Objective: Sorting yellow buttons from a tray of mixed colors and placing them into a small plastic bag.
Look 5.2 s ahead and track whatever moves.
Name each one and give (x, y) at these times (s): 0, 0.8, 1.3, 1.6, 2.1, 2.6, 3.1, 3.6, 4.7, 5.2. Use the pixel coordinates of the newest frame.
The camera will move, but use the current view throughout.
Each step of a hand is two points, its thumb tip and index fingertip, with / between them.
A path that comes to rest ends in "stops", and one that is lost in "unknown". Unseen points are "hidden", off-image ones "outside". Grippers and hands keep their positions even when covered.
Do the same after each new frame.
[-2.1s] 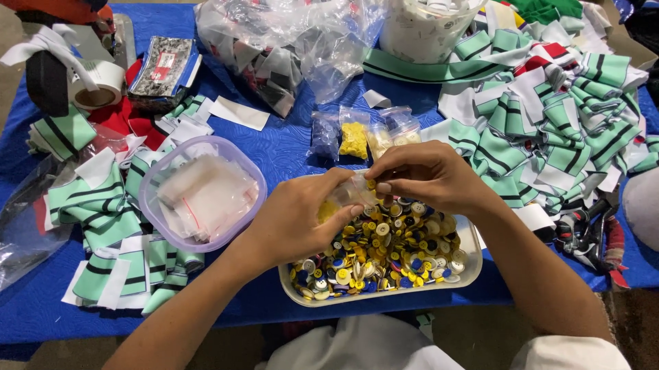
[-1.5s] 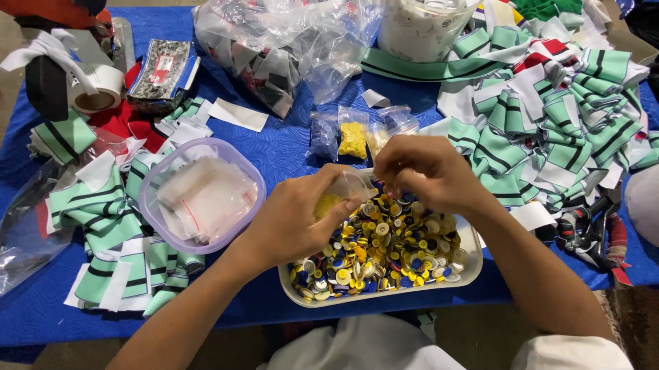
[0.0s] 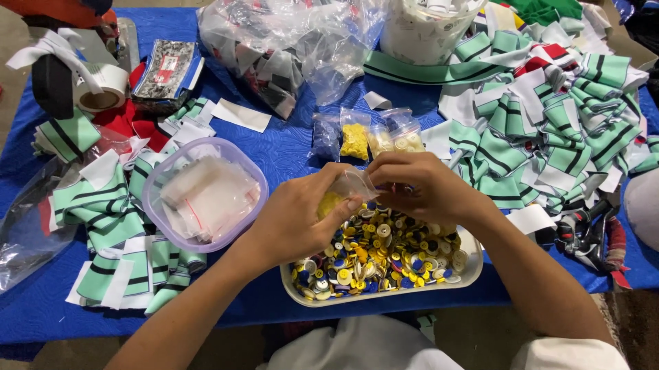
small clear zip bag of yellow buttons: (345, 192) (347, 195) (347, 191) (346, 189) (345, 188) (345, 188) (347, 196) (350, 203) (349, 179) (346, 184)
left hand: (358, 202)/(357, 178) (357, 209)/(361, 175) (353, 214)/(359, 179) (354, 211)/(356, 177) (357, 207)/(358, 171) (350, 206)/(355, 171) (354, 215)/(360, 176) (360, 223)/(361, 191) (347, 205)/(358, 175) (359, 204)/(359, 163)
right hand: (376, 194)/(363, 190) (379, 197)/(368, 187) (381, 188)/(366, 182) (387, 166)/(378, 166) (378, 191)/(370, 192) (381, 202)/(368, 204) (378, 189)/(368, 194) (379, 195)/(366, 189) (389, 178)/(375, 157) (372, 194)/(367, 191)

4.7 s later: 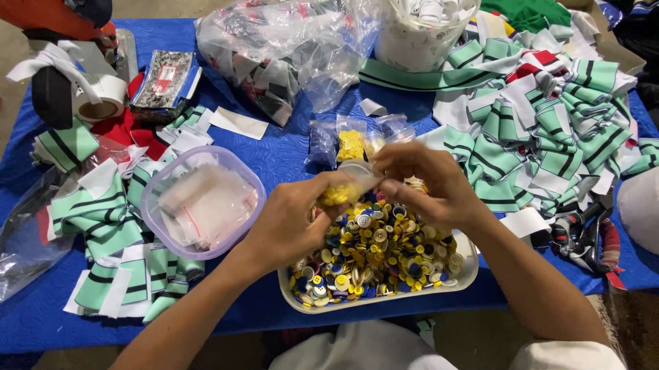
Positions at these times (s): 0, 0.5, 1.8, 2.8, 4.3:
small clear zip bag of yellow buttons: (346, 185) (342, 190) (340, 188) (339, 189) (338, 199)
left hand: (344, 211)/(355, 181) (356, 210)/(355, 169) (350, 204)/(350, 166) (347, 206)/(345, 174) (356, 215)/(358, 180)
right hand: (385, 184)/(371, 163) (369, 199)/(364, 196) (368, 224)/(352, 219) (369, 208)/(360, 208) (366, 236)/(349, 222)

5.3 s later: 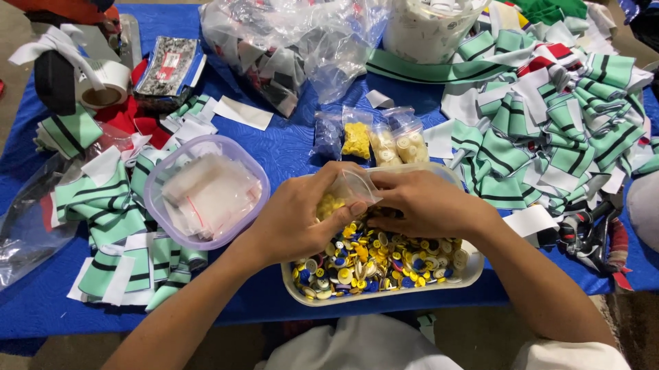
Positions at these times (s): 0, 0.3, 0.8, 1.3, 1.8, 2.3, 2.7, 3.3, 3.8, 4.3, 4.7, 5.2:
small clear zip bag of yellow buttons: (345, 193) (345, 193) (349, 199) (350, 199) (351, 184) (349, 182) (347, 188) (339, 180) (338, 185) (338, 187) (339, 188) (341, 194)
left hand: (364, 212)/(366, 177) (363, 211)/(365, 176) (364, 215)/(373, 178) (360, 223)/(370, 175) (356, 210)/(358, 174) (358, 209)/(361, 176) (361, 207)/(364, 173) (359, 200)/(360, 171) (351, 200)/(355, 157) (351, 200)/(357, 160) (353, 201)/(359, 160) (359, 208)/(358, 167)
right hand: (369, 220)/(365, 208) (368, 217)/(364, 210) (387, 190)/(372, 183) (392, 187)/(366, 178) (376, 204)/(365, 204) (374, 228)/(358, 217) (375, 215)/(360, 209) (392, 185)/(362, 188) (380, 200)/(355, 191) (379, 203)/(358, 192) (375, 204)/(359, 201) (378, 203)/(361, 194)

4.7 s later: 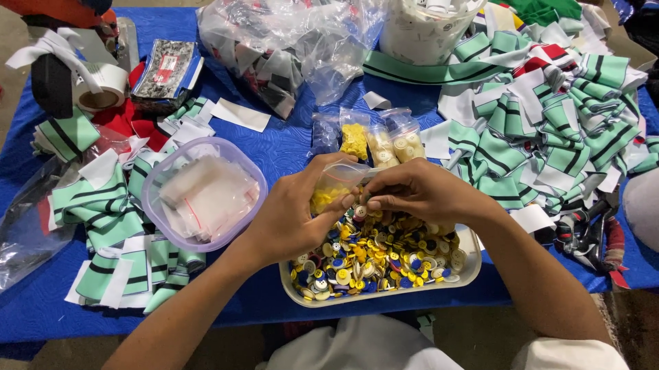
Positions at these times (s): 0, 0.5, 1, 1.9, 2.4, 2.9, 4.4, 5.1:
small clear zip bag of yellow buttons: (336, 188) (338, 194) (343, 199) (344, 203) (339, 192) (345, 183) (344, 195) (345, 197)
left hand: (350, 201)/(356, 160) (355, 208)/(355, 167) (358, 214)/(358, 186) (359, 218)/(361, 189) (359, 210)/(364, 167) (356, 204)/(360, 167) (358, 212)/(358, 185) (358, 221)/(363, 185)
right hand: (372, 204)/(356, 201) (375, 203)/(358, 194) (377, 182)/(368, 179) (372, 190)/(370, 181) (373, 209)/(364, 210) (370, 224)/(358, 223) (381, 182)/(368, 176) (382, 177)/(365, 170)

